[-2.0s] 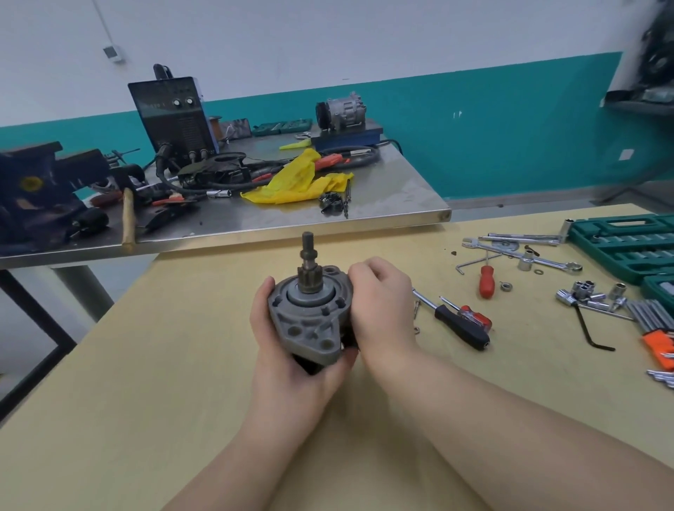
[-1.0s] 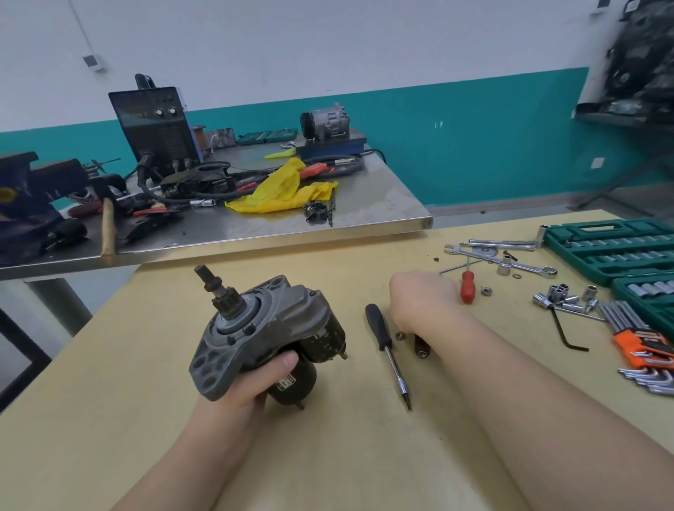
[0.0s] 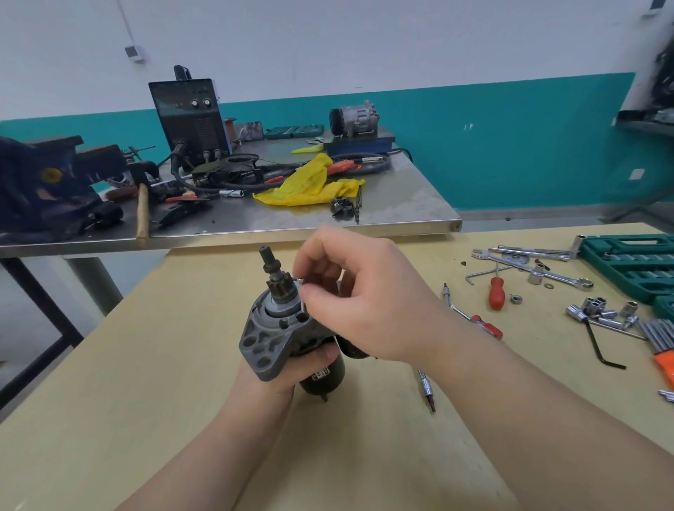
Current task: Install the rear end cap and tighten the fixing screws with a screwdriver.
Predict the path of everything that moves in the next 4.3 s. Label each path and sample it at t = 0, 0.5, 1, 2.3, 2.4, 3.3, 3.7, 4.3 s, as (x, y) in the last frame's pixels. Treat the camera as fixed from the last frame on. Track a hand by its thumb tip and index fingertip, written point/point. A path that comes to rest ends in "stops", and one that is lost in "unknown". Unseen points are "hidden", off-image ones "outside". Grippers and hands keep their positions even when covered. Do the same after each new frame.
starter motor: (293, 332) (297, 337) (303, 337) (291, 336) (307, 327) (319, 325) (324, 325) (311, 333)
black-handled screwdriver: (424, 386) (424, 386) (424, 386) (424, 386) (424, 386) (386, 280) (391, 167) (329, 225)
small silver screw: (301, 290) (310, 311) (321, 318) (303, 317) (302, 317) (319, 316) (327, 316) (326, 316)
left hand: (333, 338)/(318, 298) (334, 347)/(333, 314) (340, 343)/(336, 308) (327, 332)/(319, 297) (327, 332)/(317, 294) (340, 333)/(300, 291) (340, 336)/(301, 287) (337, 339)/(291, 281)
right hand: (312, 288)/(302, 282) (320, 297)/(303, 294) (332, 301)/(311, 314) (319, 307)/(299, 318) (328, 277)/(307, 284) (384, 288)/(378, 268) (371, 185)/(369, 127) (319, 235)/(312, 177)

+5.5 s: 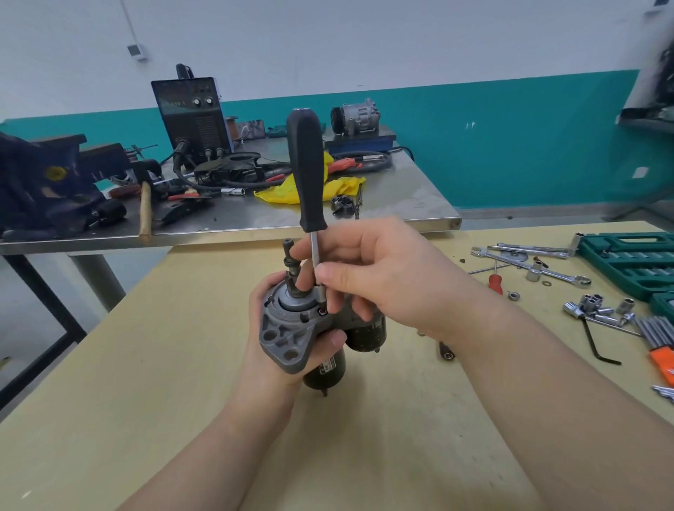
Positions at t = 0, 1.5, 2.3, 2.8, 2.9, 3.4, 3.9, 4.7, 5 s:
black-handled screwdriver: (314, 225) (311, 231) (319, 227) (318, 230) (314, 233) (309, 233) (308, 238) (293, 241) (314, 235)
left hand: (342, 326)/(286, 275) (344, 322)/(291, 277) (341, 334)/(288, 275) (341, 332)/(288, 272) (341, 329)/(286, 276) (341, 330)/(288, 271) (340, 329)/(287, 271) (336, 335)/(286, 273) (338, 340)/(291, 279)
right hand: (325, 269)/(304, 261) (304, 266)/(310, 264) (316, 265)/(305, 259) (318, 268)/(310, 265) (304, 275)/(319, 271) (308, 269)/(304, 262) (315, 268)/(308, 265) (300, 284)/(292, 279) (293, 285)/(324, 279)

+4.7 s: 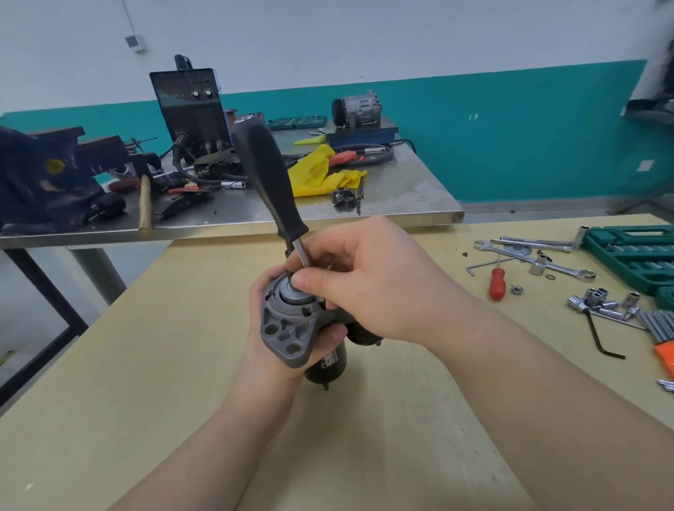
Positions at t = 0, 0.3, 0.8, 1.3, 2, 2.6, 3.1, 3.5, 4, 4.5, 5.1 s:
starter motor: (312, 321) (314, 321) (316, 322) (314, 321) (325, 317) (342, 316) (348, 322) (346, 323) (364, 340) (312, 323) (288, 314)
black-handled screwdriver: (293, 232) (315, 226) (323, 227) (316, 228) (331, 222) (360, 224) (363, 234) (364, 235) (465, 173) (401, 320) (389, 346)
small silver screw: hidden hidden hidden hidden hidden hidden hidden hidden (377, 349) (312, 317) hidden
left hand: (337, 328)/(286, 266) (339, 333)/(291, 273) (343, 319)/(285, 266) (343, 321)/(287, 266) (347, 331)/(296, 268) (363, 337)/(314, 268) (359, 348)/(324, 273) (358, 343)/(320, 270) (366, 377)/(346, 289) (326, 344)/(290, 277) (288, 309)/(269, 276)
right hand: (300, 277)/(292, 272) (294, 278)/(325, 272) (312, 273)/(314, 262) (303, 262)/(307, 263) (325, 182)/(319, 123) (331, 172)/(363, 155) (366, 169)/(343, 116) (352, 175)/(361, 163) (479, 84)/(464, 88) (367, 286)/(378, 290) (407, 310)/(422, 303)

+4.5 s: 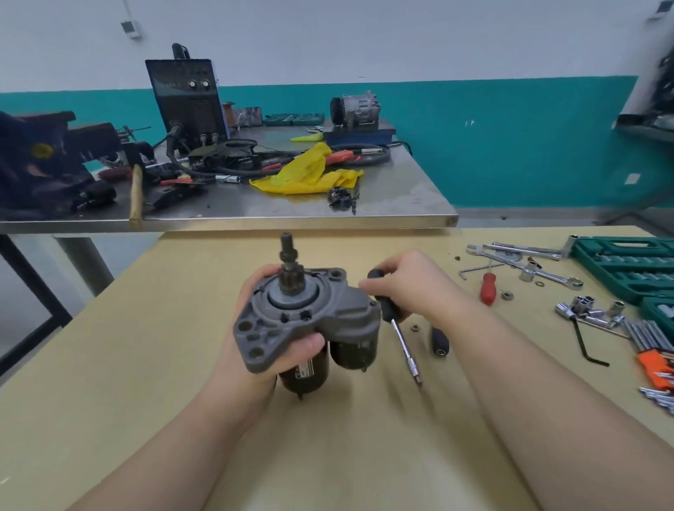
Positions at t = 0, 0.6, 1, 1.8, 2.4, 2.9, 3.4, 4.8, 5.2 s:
starter motor: (305, 321) (281, 311) (273, 311) (257, 307) (259, 309) (270, 312) stops
black-handled screwdriver: (394, 321) (372, 308) stops
small hex nut: (415, 329) (415, 329) hidden hidden (325, 294) (318, 304) (313, 306) stops
left hand: (319, 342)/(285, 274) (281, 306)/(263, 272) (270, 297)/(266, 277) (239, 286)/(265, 278) (247, 293)/(263, 281) (261, 296)/(281, 283) (258, 298)/(275, 287) (259, 298)/(278, 287) (260, 298)/(282, 288)
right hand: (362, 286)/(372, 290) (400, 311)/(415, 305) (418, 320)/(413, 317) (376, 285)/(362, 282) (322, 306)/(328, 287) (320, 311)/(329, 296) (330, 329)/(310, 318) (329, 346)/(309, 314) (329, 349)/(306, 321)

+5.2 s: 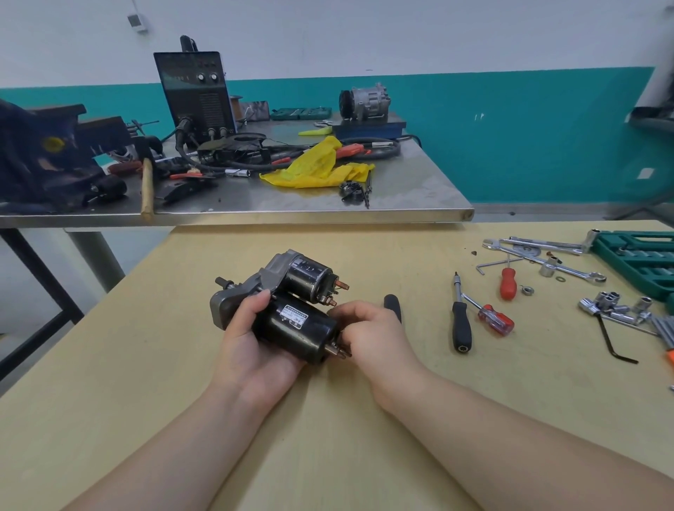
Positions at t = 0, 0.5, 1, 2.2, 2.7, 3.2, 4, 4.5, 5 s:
starter motor: (283, 307) (287, 306) (289, 308) (293, 308) (292, 308) (299, 317) (319, 311) stops
small hex nut: (329, 300) (334, 301) (333, 303) hidden hidden (343, 327) (354, 345) (352, 351) (350, 349)
left hand: (278, 292)/(299, 283) (282, 293)/(301, 282) (283, 295)/(300, 283) (288, 297)/(308, 284) (289, 297)/(306, 284) (292, 300)/(305, 281) (272, 264)/(319, 275) (273, 274)/(328, 283) (275, 272)/(331, 282)
right hand: (348, 344)/(324, 315) (334, 310)/(334, 303) (331, 310)/(328, 311) (336, 310)/(340, 314) (336, 309)/(332, 316) (383, 269)/(373, 279) (346, 282)/(324, 287) (340, 287)/(318, 290) (340, 285)/(318, 289)

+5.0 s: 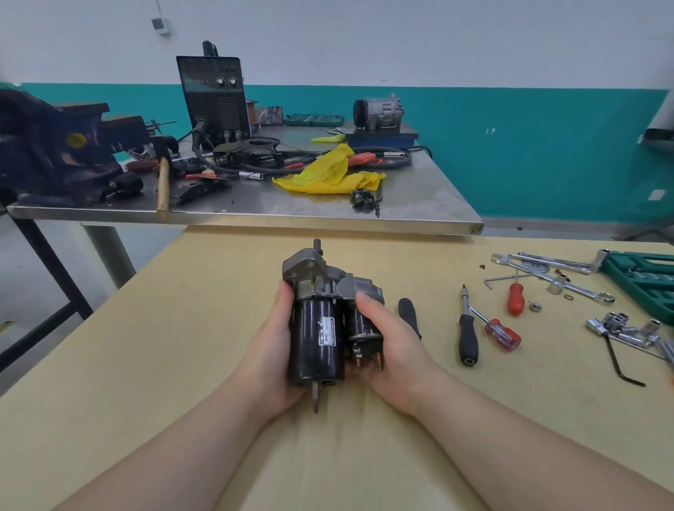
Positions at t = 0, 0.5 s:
right hand: (351, 291)/(329, 294) (374, 276)/(331, 313)

